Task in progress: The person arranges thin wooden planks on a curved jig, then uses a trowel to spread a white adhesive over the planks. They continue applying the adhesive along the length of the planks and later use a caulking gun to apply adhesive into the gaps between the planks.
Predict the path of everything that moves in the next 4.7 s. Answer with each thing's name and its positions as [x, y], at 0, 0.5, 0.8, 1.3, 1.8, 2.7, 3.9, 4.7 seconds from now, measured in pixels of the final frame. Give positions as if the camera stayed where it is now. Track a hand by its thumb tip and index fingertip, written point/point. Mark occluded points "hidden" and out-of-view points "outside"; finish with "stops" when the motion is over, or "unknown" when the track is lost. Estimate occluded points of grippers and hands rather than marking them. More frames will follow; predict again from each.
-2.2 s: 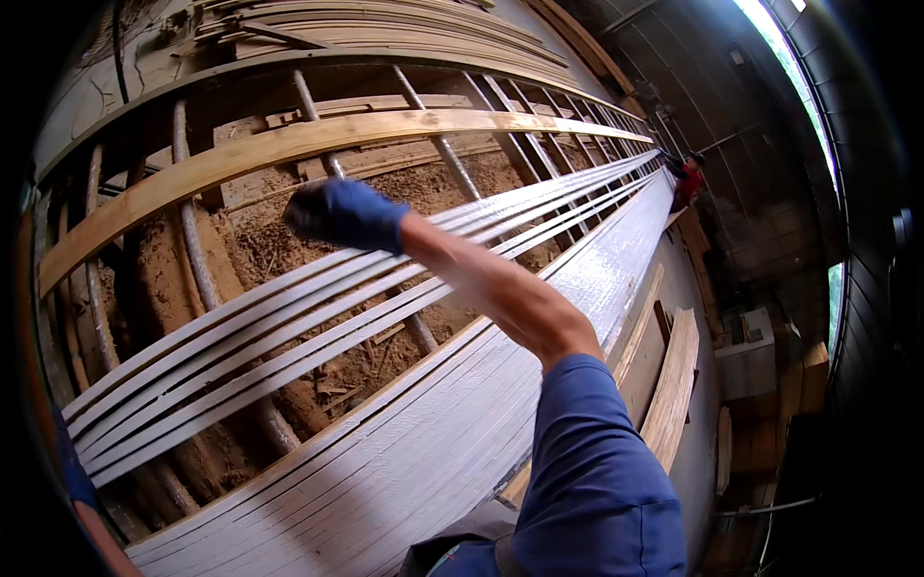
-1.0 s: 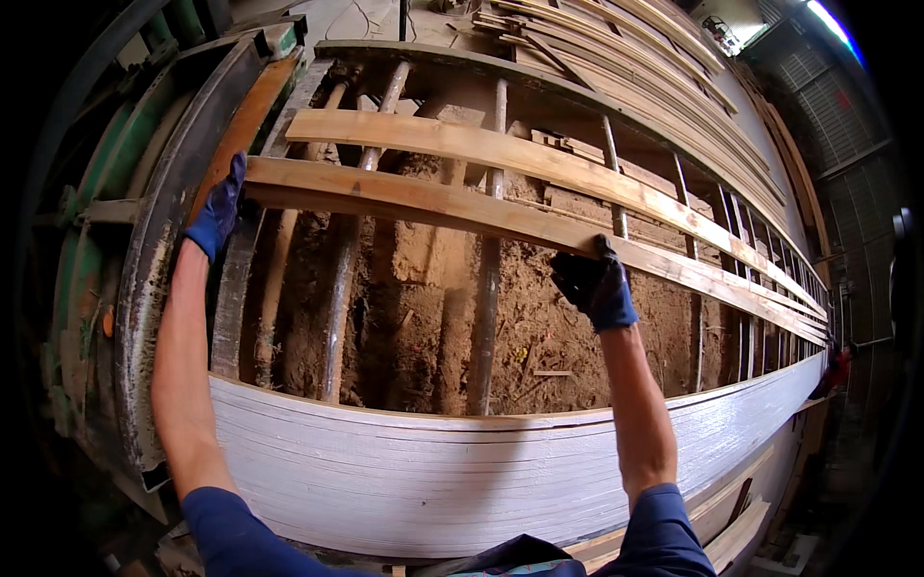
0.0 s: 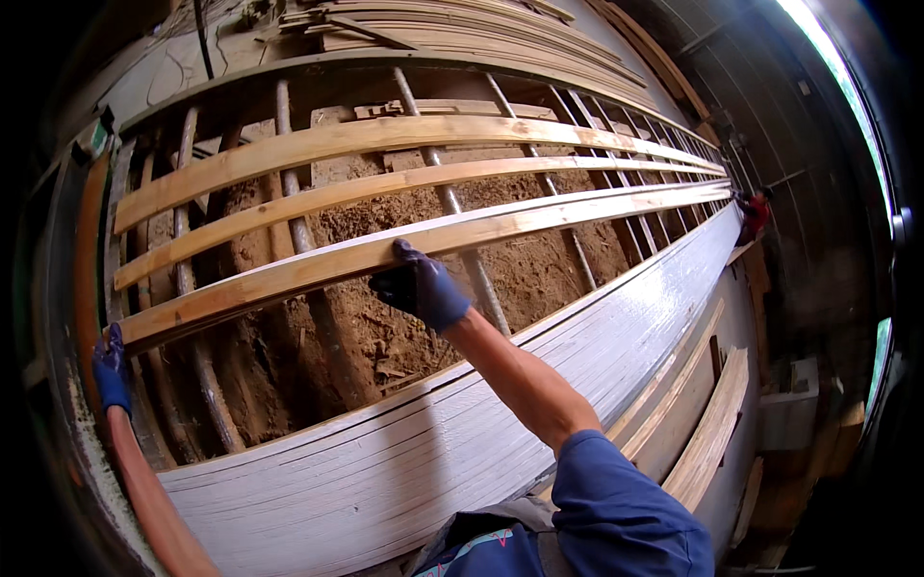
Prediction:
bundle of glue-coated wooden planks: [383, 252] [321, 296] [334, 299] [364, 282] [338, 173] [504, 148] stops
bundle of glue-coated wooden planks: hidden hidden hidden hidden hidden [468, 293] [471, 224] [379, 339]
left hand: [115, 332]/[110, 330] [141, 426]/[142, 431] [152, 422]/[148, 431] [158, 436]/[143, 434] [124, 422]/[114, 422] [104, 331]/[124, 329] [83, 320]/[81, 302] [156, 457]/[152, 465]
right hand: [403, 242]/[391, 259] [411, 288]/[415, 274] [398, 251]/[405, 240] [461, 337]/[469, 322] [463, 205]/[475, 194] [561, 330]/[551, 335] [531, 203]/[507, 211] [567, 313]/[548, 316]

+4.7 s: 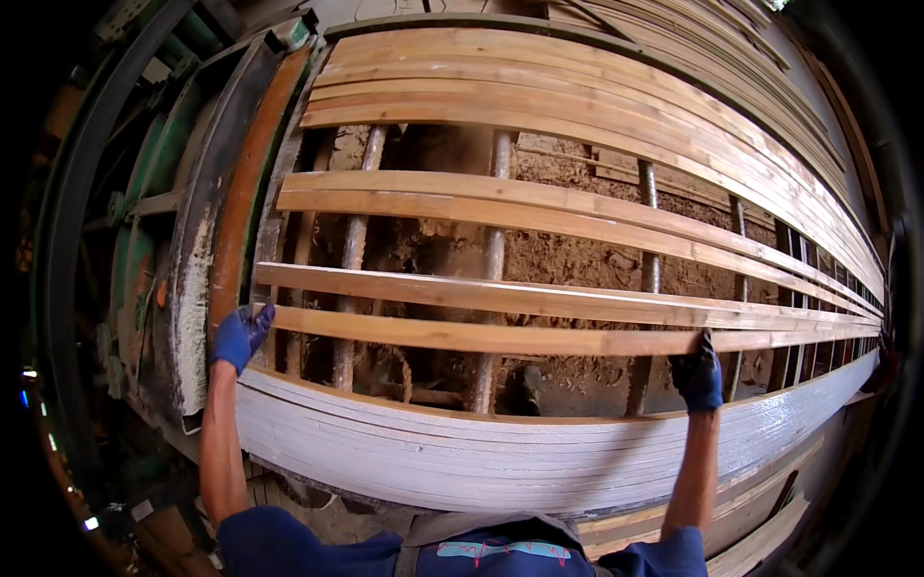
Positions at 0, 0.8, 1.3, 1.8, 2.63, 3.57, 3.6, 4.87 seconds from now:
bundle of glue-coated wooden planks: [541, 281] [489, 289] [543, 171] [733, 254] hidden hidden hidden hidden
bundle of glue-coated wooden planks: hidden hidden [415, 395] [595, 330] [498, 302] [516, 290] [513, 294] [477, 330]
left hand: [269, 310]/[260, 316] [260, 303]/[233, 273] [233, 342]/[230, 336] [218, 275]/[228, 260] [239, 219]/[266, 216] [253, 255]/[250, 249] [252, 259]/[249, 253] [271, 343]/[240, 308]
right hand: [710, 336]/[693, 332] [698, 327]/[689, 345] [711, 243]/[700, 237] [717, 427]/[699, 412] [673, 353]/[697, 337] [704, 336]/[695, 320] [706, 340]/[696, 324] [669, 396]/[665, 407]

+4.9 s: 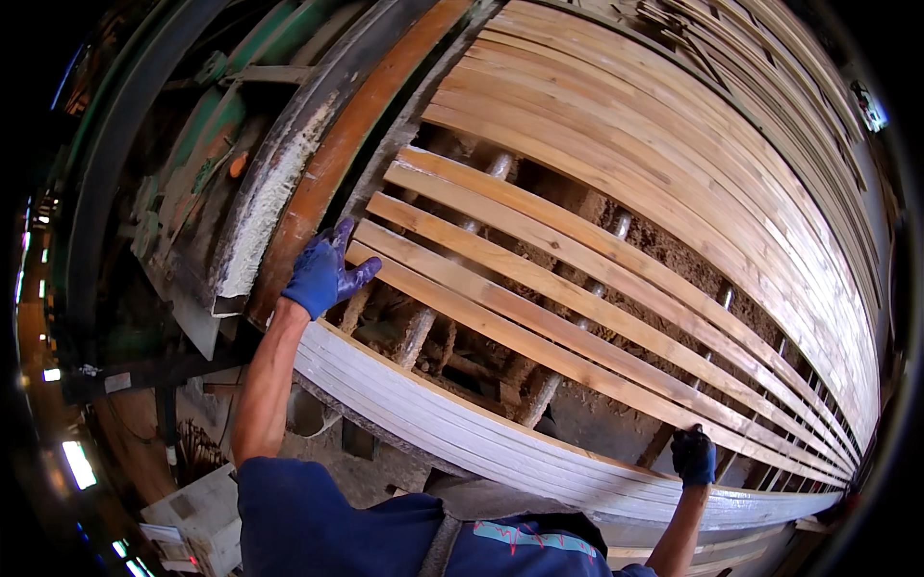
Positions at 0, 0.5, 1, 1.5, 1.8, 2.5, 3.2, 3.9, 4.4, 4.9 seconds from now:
bundle of glue-coated wooden planks: [570, 310] [589, 255] [682, 316] [682, 316] hidden hidden hidden hidden hidden hidden
bundle of glue-coated wooden planks: [491, 447] [491, 447] [558, 469] [619, 416] [643, 434] [666, 405] [640, 416] [631, 431] [650, 415] [566, 376]
left hand: [372, 258]/[347, 212] [276, 274]/[276, 258] [264, 295]/[269, 273] [303, 222]/[331, 222] [298, 216]/[328, 213] [289, 189]/[303, 183] [294, 241]/[300, 230] [308, 280]/[307, 264] [321, 259]/[327, 250] [461, 403]/[448, 381]
right hand: [698, 425]/[692, 434] [722, 371]/[722, 368] [735, 496]/[731, 486] [664, 504]/[659, 491] [687, 472]/[691, 452] [720, 453]/[706, 427] [695, 475]/[690, 450] [678, 485]/[661, 472] [678, 464]/[662, 464] [673, 459]/[668, 464]

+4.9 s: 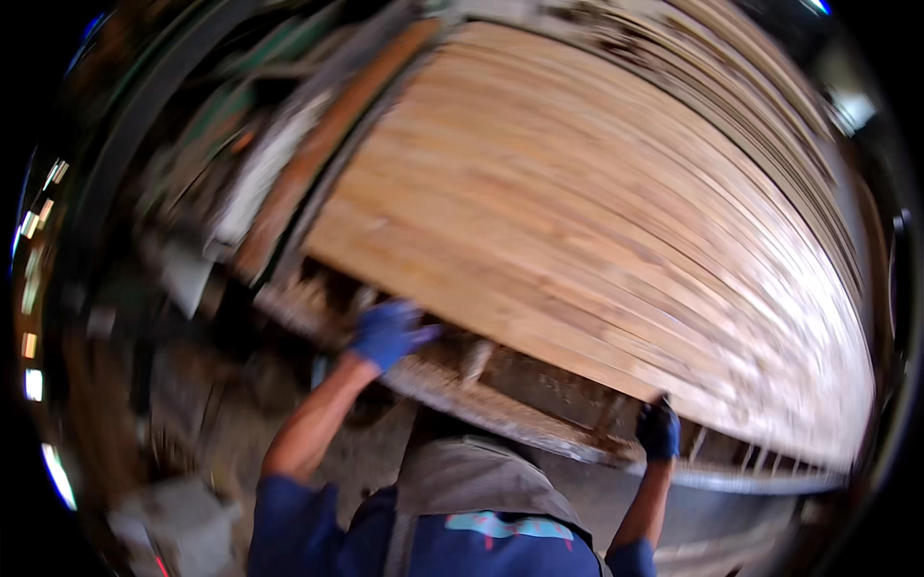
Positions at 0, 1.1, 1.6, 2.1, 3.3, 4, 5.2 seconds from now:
bundle of glue-coated wooden planks: [534, 325] [493, 304] [493, 304] [493, 304] [493, 304] [493, 304] hidden
metal putty knife: hidden hidden [284, 382] [427, 241] [321, 186] [327, 244] [763, 523]
left hand: [429, 327]/[416, 308] [330, 402]/[328, 402] [304, 401]/[308, 400] [383, 335]/[369, 323] [435, 311]/[417, 304] [435, 305]/[418, 299] [749, 496]/[752, 487]
right hand: [660, 398]/[657, 403] [422, 473]/[419, 462] [357, 455]/[347, 429] [425, 254]/[415, 237] [331, 167]/[333, 166] [330, 227]/[337, 222] [756, 543]/[751, 539]

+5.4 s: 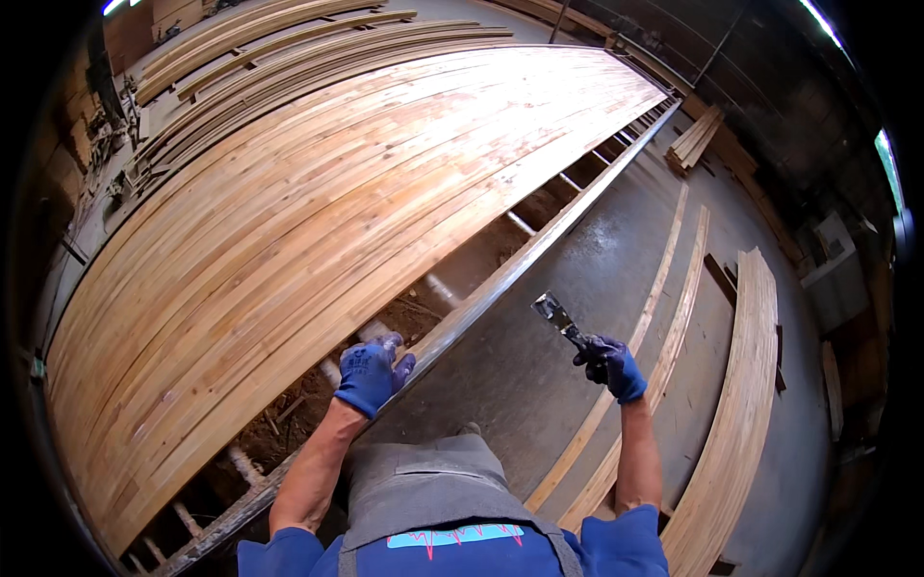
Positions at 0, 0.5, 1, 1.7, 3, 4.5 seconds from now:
metal putty knife: [563, 323] [558, 208] [492, 219] [463, 222] [445, 218] [443, 245]
left hand: [410, 360]/[397, 345] [480, 271]/[469, 270] [414, 315]/[397, 327] [408, 302]/[392, 314] stops
right hand: [594, 341]/[580, 344] [587, 207]/[582, 217] [511, 201]/[509, 213] [481, 198]/[479, 208] [460, 194]/[459, 203] [458, 220]/[458, 227]

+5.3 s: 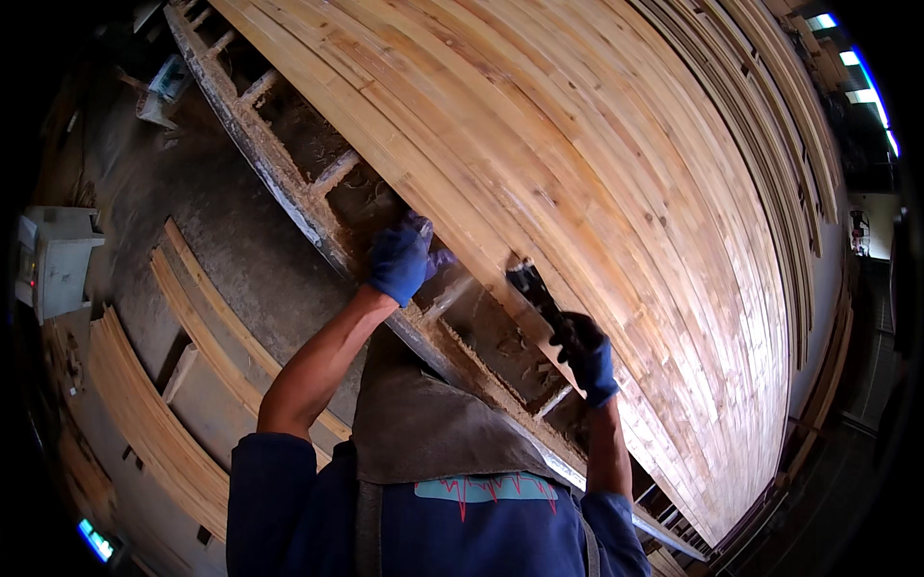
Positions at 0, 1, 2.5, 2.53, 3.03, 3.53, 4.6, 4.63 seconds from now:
metal putty knife: [539, 296] [301, 114] [168, 64] [168, 63] [152, 65] [177, 76] hidden hidden
left hand: [447, 251]/[430, 228] [298, 233]/[299, 212] [195, 76]/[199, 75] [195, 76]/[199, 75] [148, 69]/[157, 66] [172, 86]/[172, 91] [133, 52]/[133, 50] [131, 42]/[130, 38]
right hand: [567, 325]/[560, 317] [319, 128]/[322, 129] [166, 64]/[171, 63] [166, 62]/[170, 61] [153, 60]/[154, 66] [151, 56]/[155, 51] outside outside

